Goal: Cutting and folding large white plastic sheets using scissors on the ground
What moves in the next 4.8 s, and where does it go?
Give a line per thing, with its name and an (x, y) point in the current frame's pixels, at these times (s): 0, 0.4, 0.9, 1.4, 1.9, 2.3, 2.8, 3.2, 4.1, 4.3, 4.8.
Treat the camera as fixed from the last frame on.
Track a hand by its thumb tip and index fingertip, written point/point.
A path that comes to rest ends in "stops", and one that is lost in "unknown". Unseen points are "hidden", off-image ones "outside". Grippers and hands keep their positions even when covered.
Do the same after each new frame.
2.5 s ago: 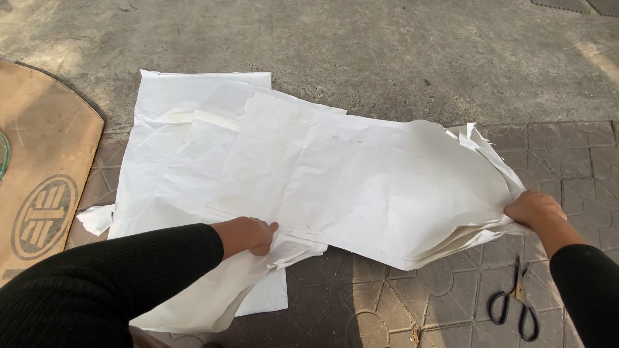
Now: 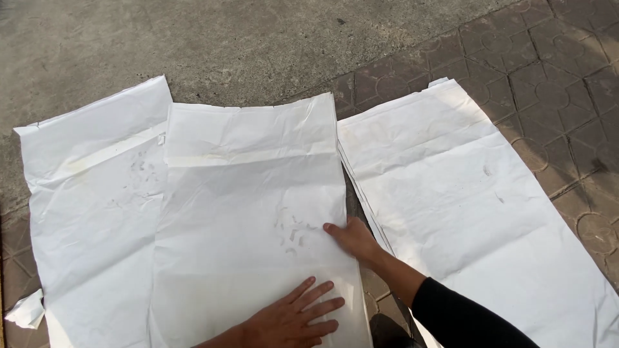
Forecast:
black-handled scissors: hidden hidden hidden hidden hidden hidden hidden hidden (496, 210) (523, 217) (421, 227)
white plastic sack with grey marks: (256, 227) (406, 193) (445, 216) (460, 233) (456, 220) (456, 212) (462, 212) (431, 204) (374, 188) (389, 189) (390, 155)
left hand: (323, 343)/(338, 326) (329, 253)/(304, 232) (381, 266)/(358, 257) unknown
right hand: (325, 224)/(327, 229) (473, 183)/(479, 192) (531, 200)/(537, 196) (556, 223)/(560, 217) (516, 200)/(547, 185) (502, 235)/(521, 222) (499, 236)/(519, 222) (500, 249)/(514, 229) (490, 226)/(512, 215) (526, 222)/(538, 217) (424, 249)/(435, 231)

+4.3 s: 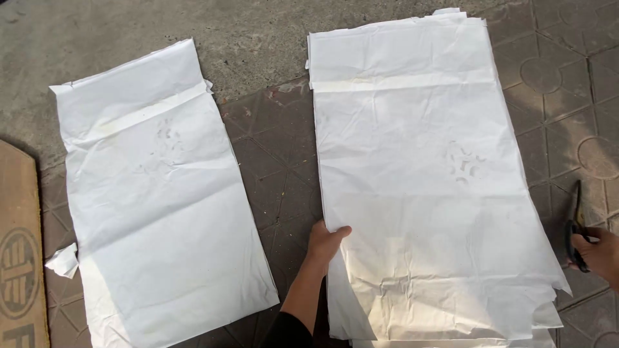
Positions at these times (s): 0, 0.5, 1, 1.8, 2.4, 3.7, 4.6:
black-handled scissors: (577, 227) (456, 227) (460, 255) (466, 244) (393, 197) (399, 209) (352, 250)
white plastic sack with yellowish stain: (164, 198) (164, 198) (164, 198) (164, 198) (164, 198) (164, 211) (163, 206)
white plastic sack with grey marks: (426, 184) (431, 144) (425, 168) (401, 193) stops
left hand: (353, 227)/(343, 226) (379, 197)/(365, 197) (379, 285)/(363, 280) (178, 297)/(169, 273) (121, 333)/(119, 338) (127, 330)/(120, 330) (93, 319)/(101, 310)
right hand: (580, 233)/(595, 228) (455, 251)/(470, 233) (454, 279)/(472, 265) (472, 272)/(472, 236) (414, 236)/(404, 209) (421, 238)/(424, 222) (330, 279)/(356, 278)

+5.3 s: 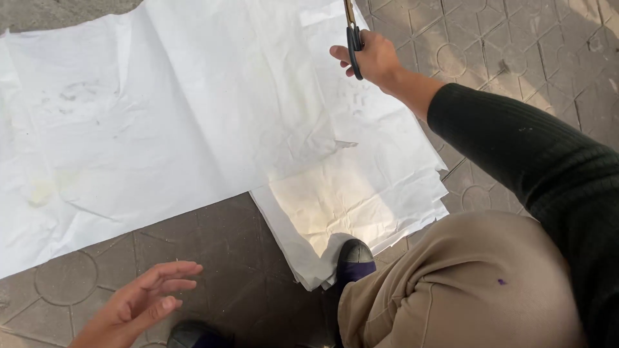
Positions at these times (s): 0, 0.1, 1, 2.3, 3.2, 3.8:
black-handled scissors: (352, 31) (380, 35) (350, 185) (352, 161) (349, 169) (354, 163)
white plastic sack with yellowish stain: (155, 116) (155, 116) (155, 109) (176, 118) (186, 123) (190, 122)
left hand: (174, 299)/(195, 268) (140, 286)/(168, 257) (281, 161)/(284, 144) (317, 151)/(318, 155) (315, 172)/(313, 173) (318, 172)/(317, 175)
right hand: (332, 50)/(347, 56) (367, 33)/(366, 54) (361, 177)/(347, 212) (368, 151)/(346, 181) (362, 161)/(348, 193) (365, 153)/(352, 187)

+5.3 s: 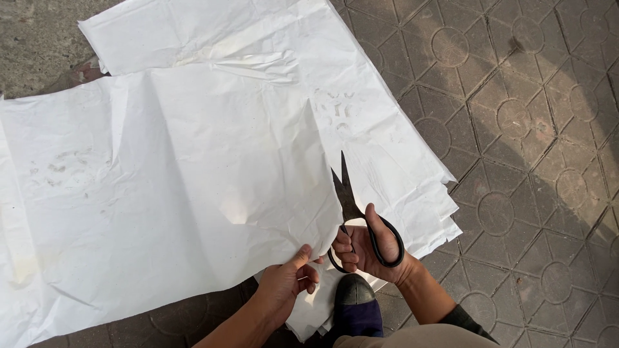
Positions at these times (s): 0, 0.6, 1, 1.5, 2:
black-handled scissors: (352, 213) (350, 216) (350, 212) (354, 206) (351, 197)
white plastic sack with yellowish stain: (155, 193) (159, 203) (165, 197) stops
left hand: (310, 246)/(318, 255) (321, 260)/(331, 266) (319, 257)/(328, 263) (320, 256)/(327, 268) (321, 258)/(328, 275)
right hand: (370, 202)/(351, 244) (360, 204)/(345, 247) (361, 198)/(344, 237) (369, 193)/(359, 233) (367, 184)/(356, 221)

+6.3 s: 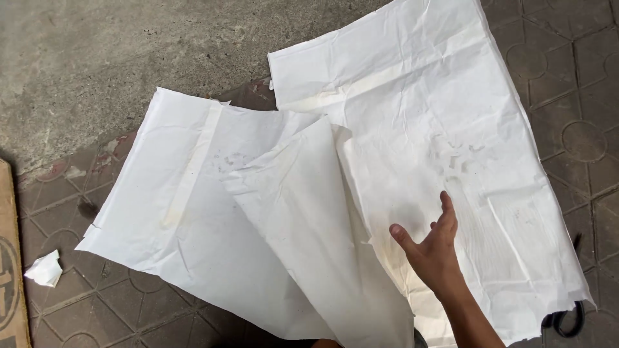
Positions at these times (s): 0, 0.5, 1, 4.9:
white plastic sack with yellowish stain: hidden hidden (281, 203) (457, 205)
white plastic sack with grey marks: (435, 164) (388, 190) (448, 97) hidden
right hand: (394, 226)/(447, 196) (312, 301)/(338, 226) (410, 162)/(418, 151) unknown

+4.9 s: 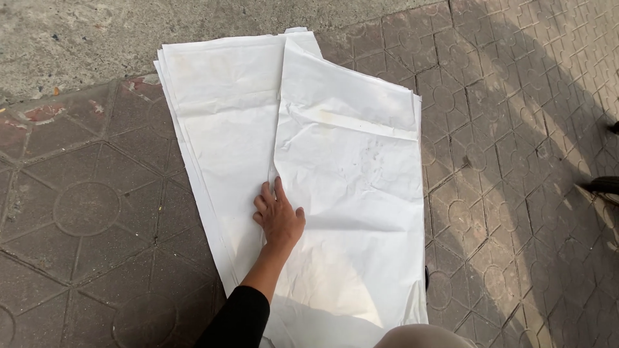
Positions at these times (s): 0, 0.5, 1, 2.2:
white plastic sack with yellowish stain: (350, 208) (344, 214) (330, 201) (290, 194)
left hand: (299, 210)/(278, 182) (289, 214)/(267, 202) (258, 222)/(262, 213) (243, 230)/(214, 213)

